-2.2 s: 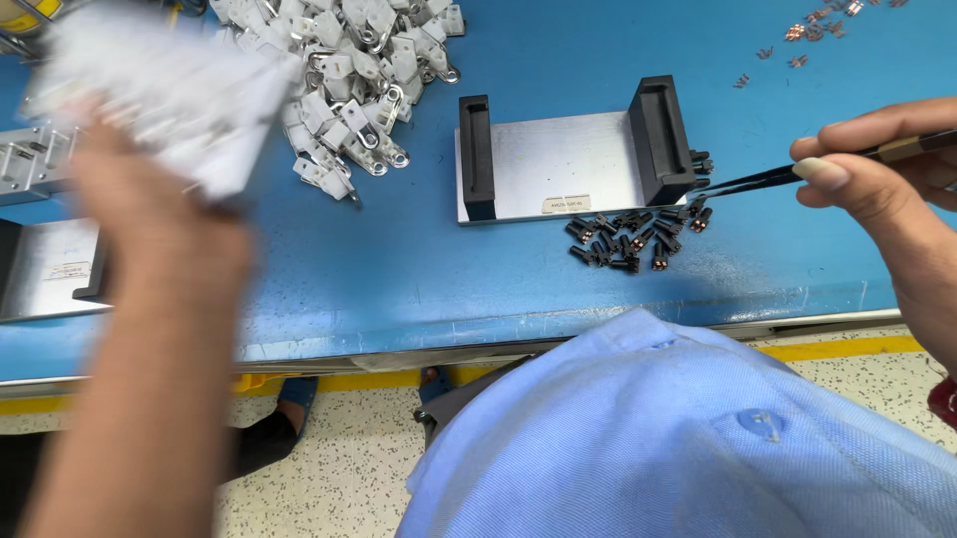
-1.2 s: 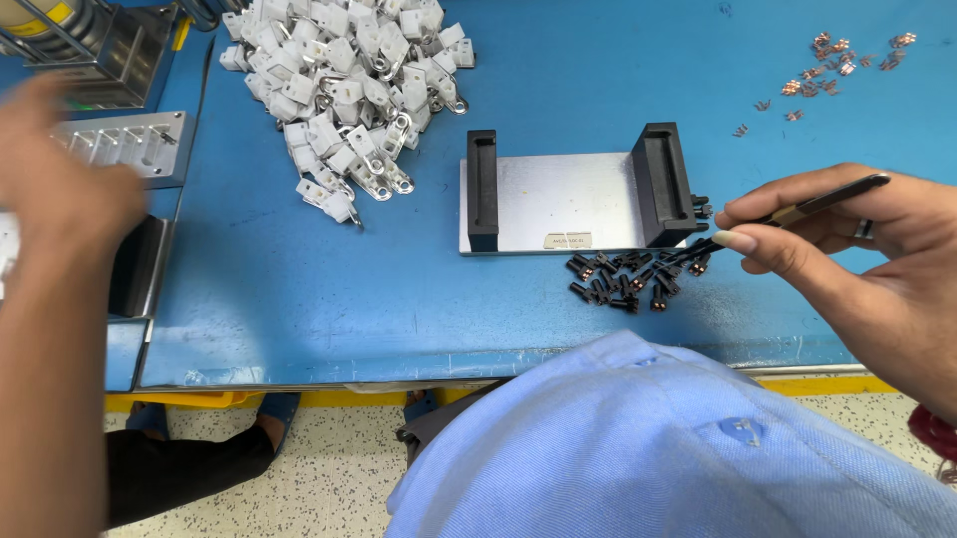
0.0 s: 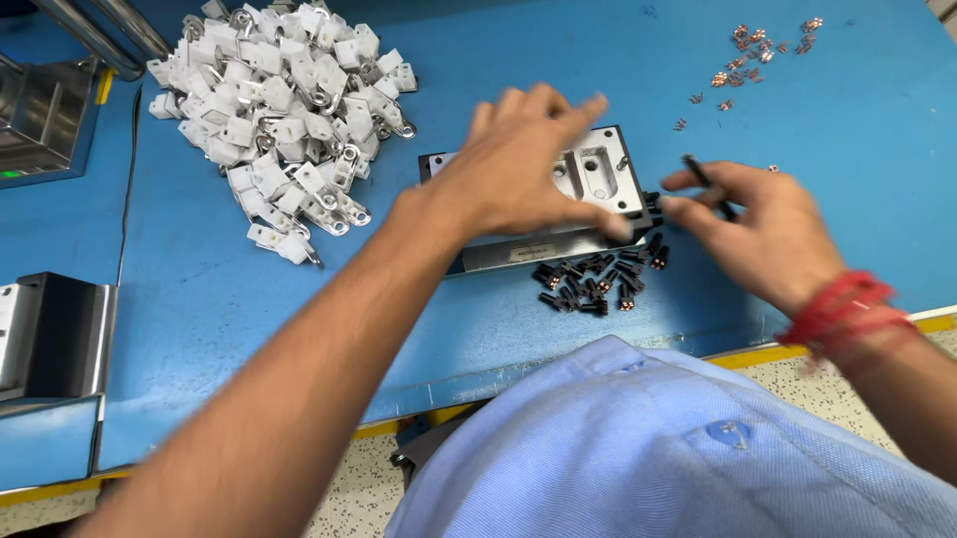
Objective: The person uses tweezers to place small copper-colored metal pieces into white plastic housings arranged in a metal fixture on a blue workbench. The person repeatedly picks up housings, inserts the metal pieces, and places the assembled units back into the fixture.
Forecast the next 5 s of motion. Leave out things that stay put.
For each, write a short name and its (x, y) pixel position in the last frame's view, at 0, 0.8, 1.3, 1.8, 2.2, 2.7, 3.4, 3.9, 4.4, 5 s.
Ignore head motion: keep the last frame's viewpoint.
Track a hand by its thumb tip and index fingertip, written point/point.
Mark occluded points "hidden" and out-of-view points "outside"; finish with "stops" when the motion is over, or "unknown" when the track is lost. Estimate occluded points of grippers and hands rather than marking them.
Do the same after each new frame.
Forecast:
black tweezers: (710, 188) (781, 212) (783, 164) (696, 256) (765, 189) (769, 183) (829, 194) (756, 238) (668, 188) (748, 210)
white plastic housing: hidden (356, 253) (602, 219) (607, 219) (600, 231) (539, 236) (464, 188) stops
white plastic housing: hidden hidden hidden hidden hidden hidden (342, 153) (388, 120) (605, 174) (584, 241)
black insert with copper tip: hidden hidden (701, 132) (621, 208) (617, 225) hidden hidden hidden hidden hidden
black insert with copper tip: hidden (705, 251) (705, 251) (705, 251) (705, 251) (705, 251) (705, 251) (699, 241) (586, 217) (598, 239)
left hand: (612, 244)/(590, 108) (373, 265)/(341, 229) (655, 234)/(607, 184) (634, 238)/(629, 203) (614, 250)/(622, 216) (552, 255)/(558, 202) (383, 164)/(348, 127) (390, 122)/(381, 101) (578, 155)/(582, 153) (616, 258)/(621, 225)
right hand: (675, 206)/(673, 182) (741, 224)/(725, 221) (753, 127)/(738, 153) (670, 259)/(664, 242) (752, 193)/(747, 173) (711, 195)/(722, 168) (797, 175)/(775, 182) (710, 253)/(716, 237) (608, 226)/(617, 222) (702, 238)/(701, 221)

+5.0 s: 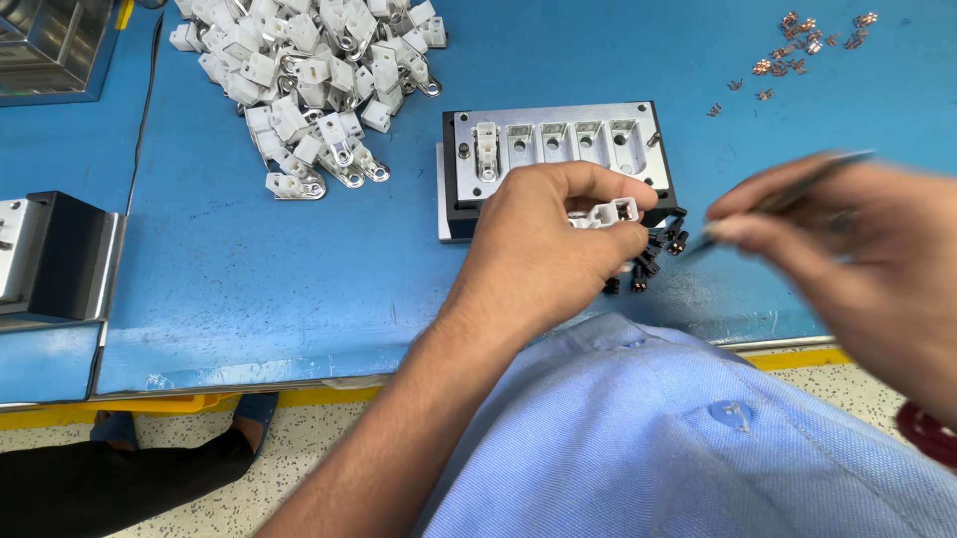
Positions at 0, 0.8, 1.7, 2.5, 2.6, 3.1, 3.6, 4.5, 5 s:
black tweezers: (778, 202) (810, 149) (730, 203) (737, 176) (729, 179) (815, 189) (779, 182) (762, 199) (735, 255)
white plastic housing: (606, 215) (569, 177) (523, 144) stops
white plastic housing: hidden hidden (360, 155) (627, 189) (643, 179) (612, 200) (608, 218) (558, 144) (558, 144)
black insert with copper tip: hidden hidden (681, 219) (674, 140) (665, 145) (630, 192) hidden hidden hidden
left hand: (635, 238)/(643, 206) (571, 200)/(583, 150) (374, 170)/(349, 133) (655, 207)/(645, 144) (669, 201)/(656, 142) (631, 220)/(633, 181) (620, 234)/(647, 191) (527, 113)/(525, 83) (361, 165)/(321, 142)
right hand: (725, 226)/(726, 210) (706, 161)/(728, 134) (696, 225)/(698, 206) (710, 150)/(687, 141) (689, 149)/(670, 142) (763, 206)/(761, 193) (713, 202)/(725, 173) (733, 212)/(714, 199) (693, 273)/(699, 247)

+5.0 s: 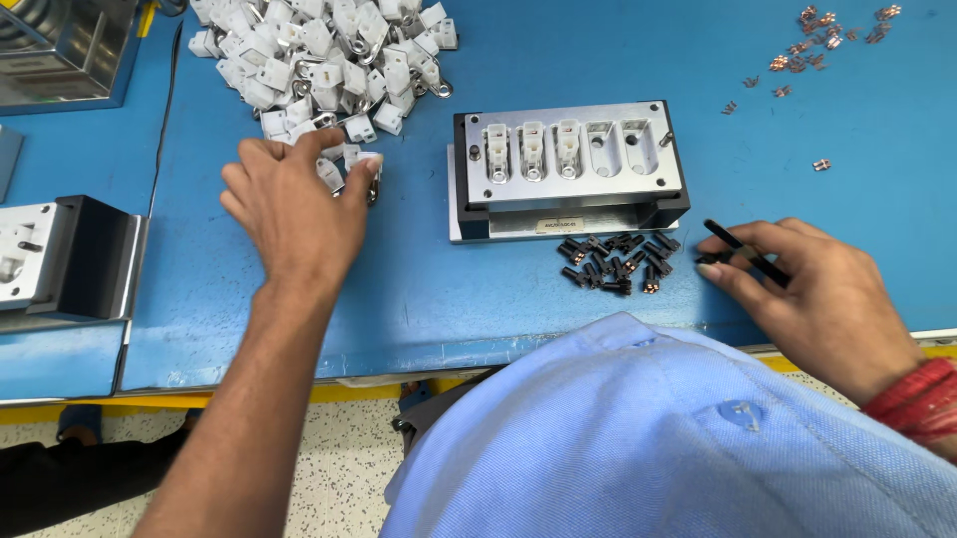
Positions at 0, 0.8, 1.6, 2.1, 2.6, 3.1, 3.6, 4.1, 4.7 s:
black tweezers: (751, 256) (779, 233) (737, 204) (778, 229) (718, 236) (813, 184) (838, 143) (831, 202) (763, 193)
white plastic housing: (366, 169) (414, 149) (646, 220) (623, 216) (640, 223) (629, 220) (624, 114) (604, 145) (604, 145)
white plastic housing: hidden (386, 192) (386, 192) (386, 192) (386, 192) (386, 192) (386, 192) (386, 192) (505, 186)
black insert with copper tip: (712, 259) (728, 233) (716, 206) (707, 184) (655, 219) (644, 217) hidden hidden hidden
black insert with copper tip: hidden (713, 266) (713, 266) (713, 266) (713, 266) (713, 266) (713, 266) (713, 266) (667, 214)
left hand: (373, 167)/(334, 144) (432, 174)/(403, 145) (658, 253)/(664, 195) (635, 243)/(644, 196) (654, 251)/(662, 210) (649, 248)/(658, 213) (651, 141)/(617, 102) (406, 139)/(362, 119) (513, 207)/(498, 184)
right hand: (707, 273)/(713, 247) (754, 212)/(725, 242) (689, 236)/(691, 221) (756, 168)/(714, 186) (709, 215)/(680, 222) (782, 191)/(787, 178) (814, 120)/(808, 118) (785, 221)/(762, 211) (693, 238)/(686, 209)

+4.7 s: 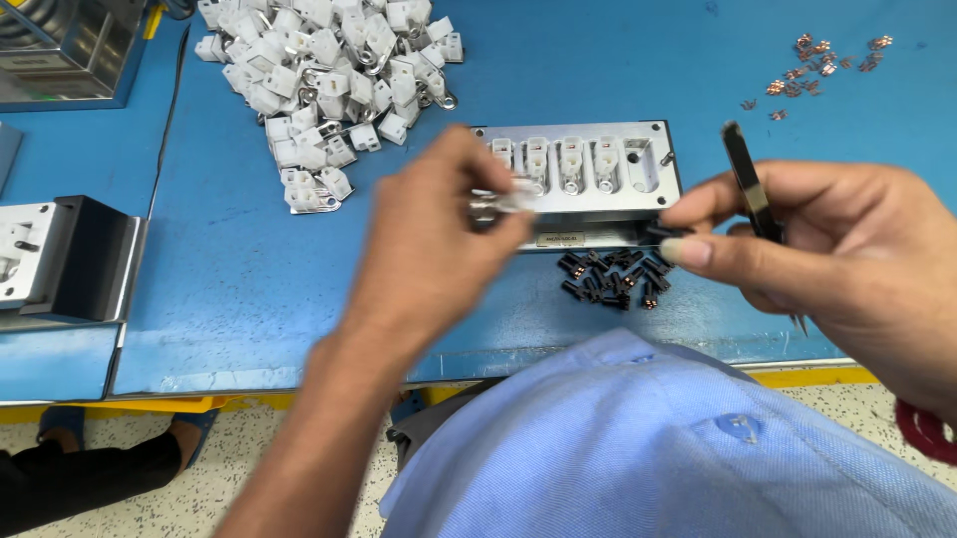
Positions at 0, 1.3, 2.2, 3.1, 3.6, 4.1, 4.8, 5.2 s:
black tweezers: (761, 214) (815, 117) (944, 170) (843, 192) (844, 189) (844, 184) stops
white plastic housing: (508, 199) (654, 151) (640, 157) stops
black insert with copper tip: (667, 232) (655, 138) hidden hidden hidden hidden hidden hidden
bunch of white plastic housings: hidden hidden (316, 185) (392, 218) (397, 210) stops
left hand: (515, 220)/(501, 197) (668, 177)/(643, 135) (354, 184)/(290, 137) (431, 223)/(387, 173) (429, 218)/(386, 158) (407, 217)/(382, 156) (434, 219)/(345, 150) (400, 145)/(324, 96)
right hand: (693, 255)/(685, 227) (887, 111)/(870, 98) (899, 130)/(866, 139) (806, 189)/(836, 188) (809, 178)/(838, 186) (816, 182)/(838, 168) (817, 181)/(842, 167) (813, 174)/(839, 159)

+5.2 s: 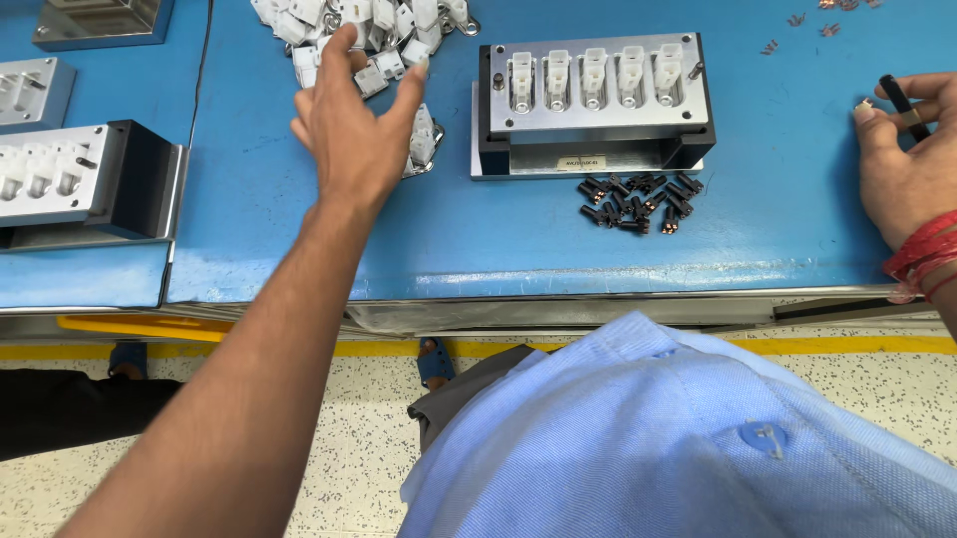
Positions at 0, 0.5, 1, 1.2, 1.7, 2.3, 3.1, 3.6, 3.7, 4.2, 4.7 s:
left hand: (423, 78)/(348, 29) (439, 111)/(376, 73) (461, 169)/(379, 83) (453, 166)/(391, 70) (454, 153)/(393, 71) (453, 161)/(402, 80) (455, 159)/(436, 119) (460, 158)/(448, 111) (459, 156)/(450, 122) (457, 153)/(441, 138) (458, 158)/(437, 125)
right hand: (867, 103)/(899, 86) (866, 113)/(896, 100) (863, 123)/(894, 108) (864, 125)/(894, 109) (865, 127)/(896, 111) (866, 128)/(893, 113) (868, 127)/(898, 120) stops

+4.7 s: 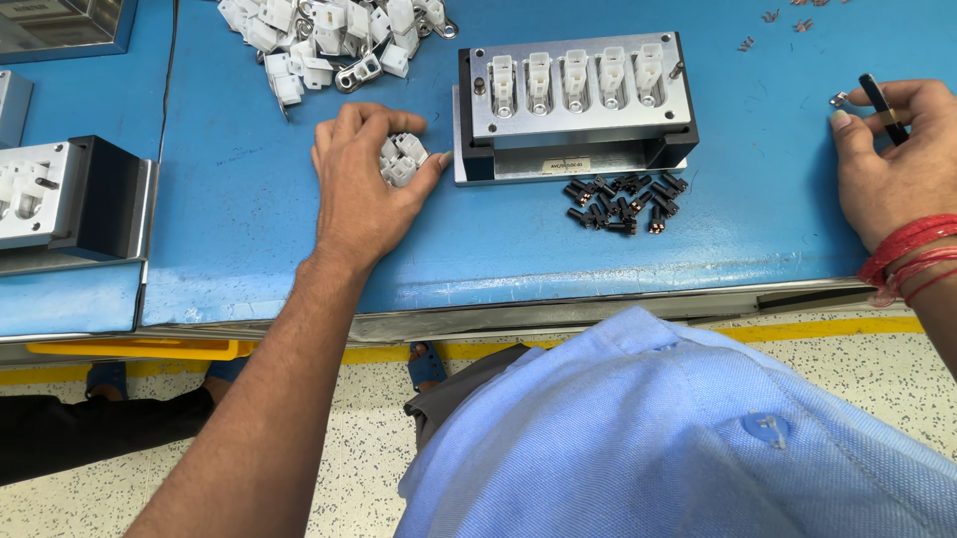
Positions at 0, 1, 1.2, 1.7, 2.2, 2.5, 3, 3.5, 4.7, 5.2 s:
bunch of white plastic housings: (401, 158) (402, 158) (402, 155) (406, 151) (406, 149) (386, 139) (343, 77) (337, 70) (378, 135) (384, 136)
left hand: (441, 163)/(417, 130) (445, 158)/(410, 102) (447, 148)/(413, 125) (447, 144)/(413, 139) (445, 143)/(415, 134) (433, 124)/(397, 131) (239, 46)/(338, 28) (248, 35)/(334, 11) (327, 114)/(362, 82) (321, 105)/(369, 81)

